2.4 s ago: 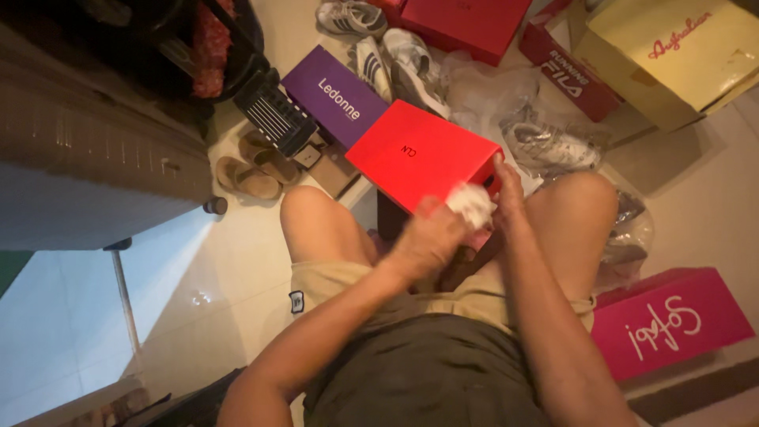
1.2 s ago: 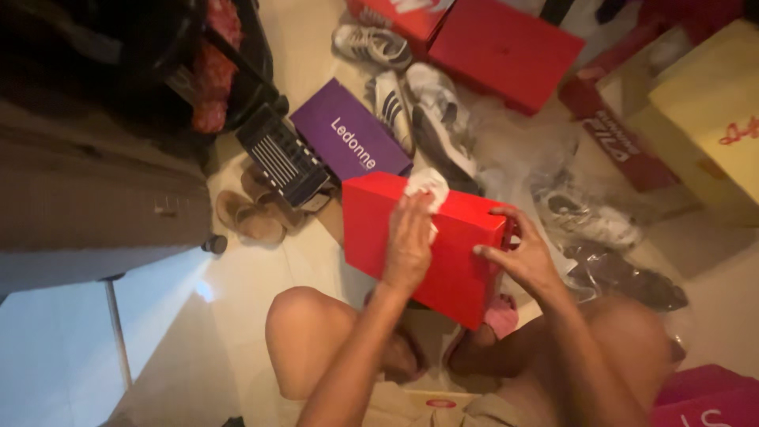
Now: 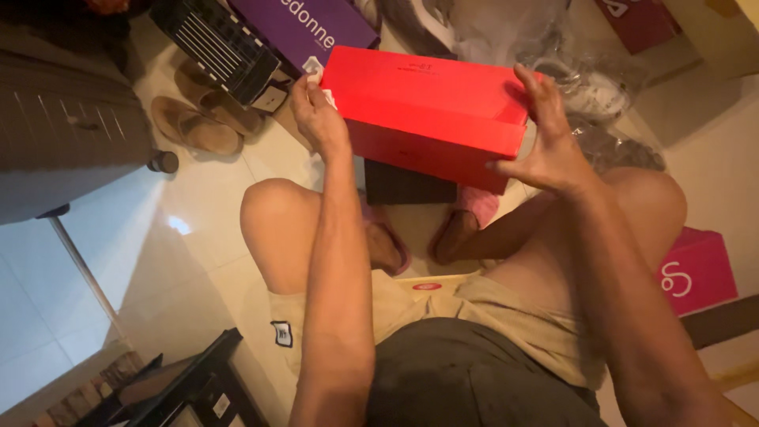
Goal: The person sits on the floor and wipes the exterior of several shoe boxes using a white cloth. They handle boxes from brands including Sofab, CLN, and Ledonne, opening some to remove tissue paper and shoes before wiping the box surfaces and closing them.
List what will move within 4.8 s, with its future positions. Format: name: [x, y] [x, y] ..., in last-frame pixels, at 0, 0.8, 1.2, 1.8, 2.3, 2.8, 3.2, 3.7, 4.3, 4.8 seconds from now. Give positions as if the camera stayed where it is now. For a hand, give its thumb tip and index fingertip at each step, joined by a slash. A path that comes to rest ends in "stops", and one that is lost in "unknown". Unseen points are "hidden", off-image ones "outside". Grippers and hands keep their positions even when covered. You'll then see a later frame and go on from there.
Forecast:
red CLN shoe box: [425, 116] [396, 113] [393, 112] [403, 119] [404, 120] [407, 122] [419, 131] [396, 129] [429, 136] [460, 150]
white cloth: [318, 81] [440, 91] [409, 67] [366, 64] [359, 73] [304, 98] [313, 114] [283, 110] [408, 89] [549, 129]
left hand: [310, 82]/[309, 73] [456, 131]/[454, 95] [440, 116]/[436, 81] [397, 100]/[386, 67] [393, 117]/[379, 76] [307, 92]/[285, 81] [313, 108]/[303, 103] [292, 112]/[274, 100] [431, 122]/[426, 98] [561, 157]/[559, 117]
right hand: [494, 166]/[522, 70] [471, 177]/[501, 87] [448, 173]/[486, 81] [450, 173]/[466, 83] [453, 176]/[470, 86] [441, 180]/[453, 94] [432, 177]/[429, 92] [414, 185]/[420, 96] [439, 176]/[474, 83] [486, 172]/[530, 102]

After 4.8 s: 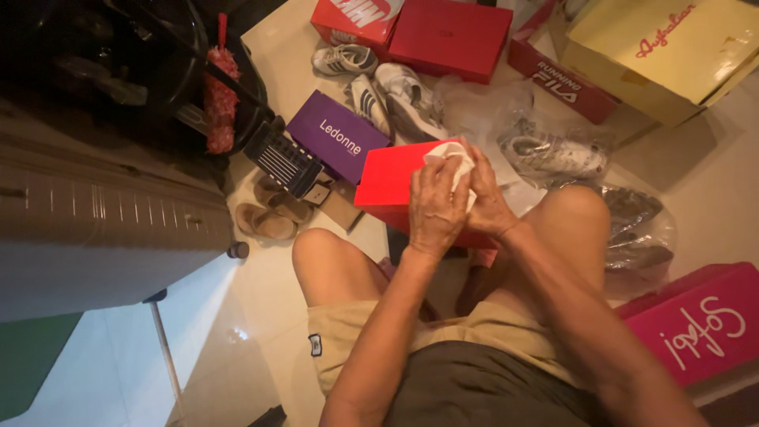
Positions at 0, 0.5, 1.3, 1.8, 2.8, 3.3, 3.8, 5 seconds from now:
red CLN shoe box: [417, 192] [422, 189] [424, 189] [435, 199] [445, 205] [451, 209] [463, 200] [534, 184]
white cloth: [454, 164] [388, 163] [400, 157] [417, 163] [391, 188] [399, 200] [394, 202] hidden
left hand: [467, 179]/[458, 157] [400, 163]/[398, 157] [408, 156]/[403, 140] [426, 166]/[421, 151] [385, 191]/[395, 185] [393, 200]/[403, 194] [389, 200]/[398, 198] [403, 179]/[417, 167]
right hand: [441, 207]/[452, 156] [437, 220]/[464, 140] [437, 220]/[468, 142] [436, 215]/[442, 150] [441, 241]/[435, 167] [442, 249]/[435, 171] [449, 253]/[450, 157] [644, 221]/[672, 154]

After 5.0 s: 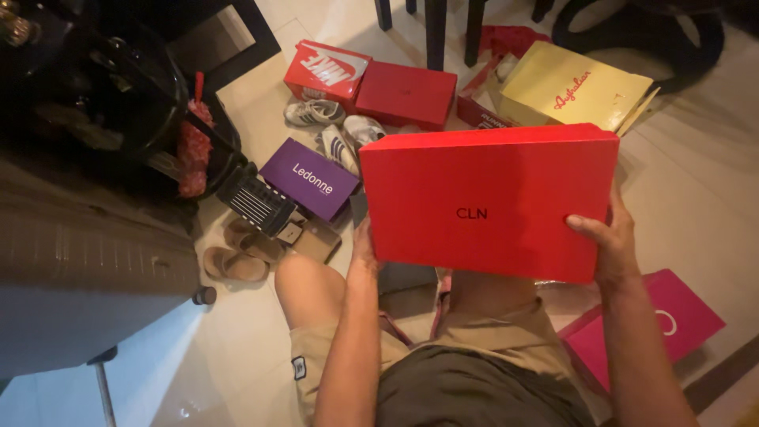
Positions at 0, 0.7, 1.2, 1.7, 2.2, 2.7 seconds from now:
red CLN shoe box: [486, 204] [529, 185] [542, 178] [616, 247] [652, 315] [656, 324]
white cloth: hidden [387, 204] [418, 200] [532, 224] [533, 281] [528, 283]
left hand: [373, 210]/[385, 200] [376, 192]/[393, 186] [411, 193]/[407, 162] [531, 219]/[533, 187] [530, 277]/[539, 257] [527, 279]/[537, 260]
right hand: [573, 220]/[585, 169] [615, 234]/[594, 211] [612, 256]/[594, 237] [660, 329]/[648, 307] [677, 392]/[671, 371] [669, 396]/[663, 378]

